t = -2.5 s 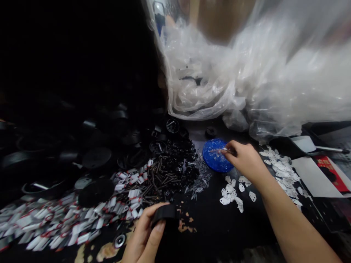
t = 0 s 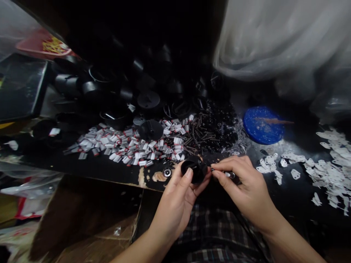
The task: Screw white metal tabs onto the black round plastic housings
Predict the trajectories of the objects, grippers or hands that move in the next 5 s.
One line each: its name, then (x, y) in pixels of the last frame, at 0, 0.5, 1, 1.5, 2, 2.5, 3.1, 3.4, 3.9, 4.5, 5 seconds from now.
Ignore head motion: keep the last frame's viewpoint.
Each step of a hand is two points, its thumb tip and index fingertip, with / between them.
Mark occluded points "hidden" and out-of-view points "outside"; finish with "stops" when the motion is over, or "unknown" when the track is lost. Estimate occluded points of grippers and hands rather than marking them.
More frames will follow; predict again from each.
black round plastic housing: (194, 169) (202, 179) (202, 183) (201, 182) (200, 183) (199, 181) (204, 196) (206, 196) (207, 193) (199, 180) (194, 184)
small metal screwdriver: (231, 175) (236, 185) (233, 189) (235, 182) (236, 187) (229, 193) (234, 187) (233, 185) (233, 184) (222, 185) (237, 189)
left hand: (191, 168)/(196, 163) (197, 174)/(200, 163) (200, 177)/(205, 169) (202, 173)/(209, 177) (203, 173)/(209, 173) (200, 171)/(209, 170) (204, 183)/(216, 184) (205, 182)/(218, 187) (205, 178)/(214, 177) (198, 170)/(204, 165) (192, 183)/(195, 171)
right hand: (215, 171)/(212, 169) (214, 178)/(214, 175) (214, 183)/(213, 183) (214, 178)/(216, 180) (216, 180)/(214, 180) (219, 180)/(212, 183) (210, 197)/(207, 182) (213, 198)/(208, 181) (214, 194)/(211, 175) (218, 191)/(208, 182) (232, 184)/(225, 190)

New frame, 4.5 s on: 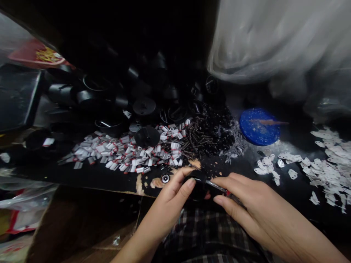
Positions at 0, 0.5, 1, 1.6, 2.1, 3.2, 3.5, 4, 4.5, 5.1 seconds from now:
black round plastic housing: (197, 185) (192, 189) (199, 171) (206, 170) (217, 177) (214, 173) (217, 178) (209, 166) (205, 164) (212, 171)
small metal screwdriver: (220, 189) (235, 193) (234, 166) (242, 181) (233, 191) (227, 189) (238, 183) (254, 169) (239, 182) (237, 191)
white metal tab: hidden hidden hidden hidden hidden hidden hidden (235, 167) (220, 172) (218, 174)
left hand: (196, 176)/(202, 169) (190, 189)/(193, 177) (198, 169)/(202, 161) (204, 174)/(204, 162) (219, 187)/(219, 175) (217, 183)/(217, 176) (216, 182)/(215, 171) (203, 170)/(207, 160) (198, 168)/(206, 165) (210, 181)/(211, 167)
right hand: (217, 196)/(207, 187) (230, 188)/(224, 195) (228, 164)/(226, 167) (225, 177)/(225, 180) (224, 180)/(222, 186) (223, 178)/(220, 184) (231, 175)/(237, 181) (243, 165)/(242, 166) (226, 177)/(221, 177) (226, 180)/(220, 181)

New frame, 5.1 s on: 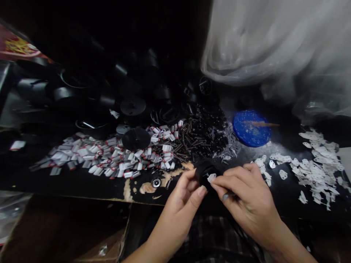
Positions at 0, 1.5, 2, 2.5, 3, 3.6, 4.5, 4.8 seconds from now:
black round plastic housing: (136, 139) (136, 139) (150, 172) (152, 183) (150, 166) (154, 180) (151, 169) (143, 174)
small metal screwdriver: (231, 195) (195, 206) (198, 193) (181, 164) (184, 165) (192, 169) (194, 160) (194, 160)
right hand: (219, 184)/(213, 185) (184, 203)/(177, 207) (186, 198)/(180, 193) (163, 171)/(164, 162) (171, 165)/(170, 161) (184, 168)/(178, 166) (184, 159)/(183, 160) (188, 161)/(183, 160)

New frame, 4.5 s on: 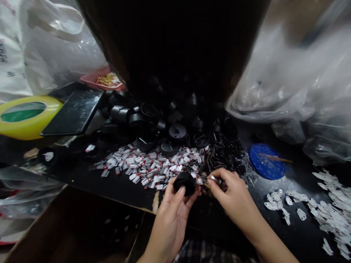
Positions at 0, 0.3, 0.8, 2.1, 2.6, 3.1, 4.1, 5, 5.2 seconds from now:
black round plastic housing: (185, 184) (179, 188) (182, 181) hidden hidden (214, 192) (228, 204) (205, 196) (206, 193)
small metal screwdriver: (218, 182) (218, 183) (211, 181) (287, 164) (282, 159) (291, 168) (262, 211) (233, 186) (240, 200)
small metal spring: hidden hidden hidden (277, 161) (273, 158) (269, 163) (244, 206) hidden hidden
right hand: (210, 180)/(209, 181) (212, 182)/(208, 181) (209, 181)/(208, 182) (280, 161)/(281, 162) (275, 158)/(275, 158) (275, 163)/(274, 167) (243, 212)/(243, 205) (229, 185)/(229, 186) (228, 195)/(227, 194)

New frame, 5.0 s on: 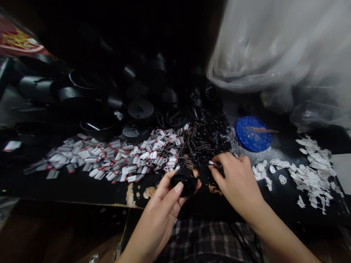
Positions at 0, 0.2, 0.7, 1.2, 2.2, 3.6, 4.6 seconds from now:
black round plastic housing: (184, 182) (185, 178) (190, 179) (196, 181) (197, 188) (201, 191) (200, 179)
small metal screwdriver: (217, 166) (223, 179) (226, 188) (223, 189) (225, 194) (241, 173) (236, 186)
left hand: (180, 181)/(185, 171) (183, 179)/(188, 169) (188, 177)/(192, 170) (191, 180)/(197, 171) (195, 180)/(201, 171) (193, 192)/(193, 177) (198, 179)/(201, 170)
right hand: (213, 165)/(212, 166) (211, 176)/(210, 176) (213, 182)/(211, 178) (211, 184)/(208, 179) (211, 187)/(209, 186) (234, 174)/(232, 174) (225, 183)/(224, 187)

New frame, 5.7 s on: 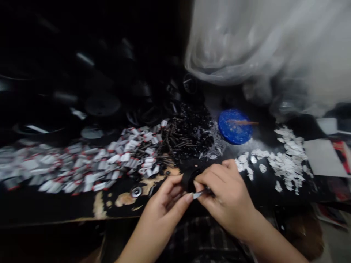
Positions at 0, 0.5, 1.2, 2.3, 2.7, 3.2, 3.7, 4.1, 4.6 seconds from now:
black round plastic housing: (192, 180) (193, 179) (181, 173) (185, 178) (178, 185) hidden hidden hidden hidden
black round plastic housing: (95, 134) (95, 134) (95, 134) (95, 134) (95, 134) (95, 134) (90, 136) (152, 193) (119, 179)
small metal screwdriver: (202, 194) (251, 159) (209, 185) (200, 195) (195, 213) (174, 206) (189, 214) (177, 192) (152, 165)
white metal tab: hidden (241, 159) (195, 179) (187, 181) (183, 188) hidden hidden hidden hidden
left hand: (193, 192)/(192, 181) (187, 184)/(186, 170) (173, 178)/(180, 166) (183, 189)/(184, 176) (178, 184)/(173, 185) outside/(27, 253) (106, 136)/(95, 120) (125, 198)/(144, 178) (98, 184)/(110, 171)
right hand: (197, 183)/(197, 190) (245, 158)/(244, 156) (194, 186)/(196, 186) (198, 185)/(190, 187) (185, 197)/(182, 200) (161, 213)/(152, 212) (179, 216)/(172, 219) (156, 195)/(153, 184) (150, 168)/(148, 160)

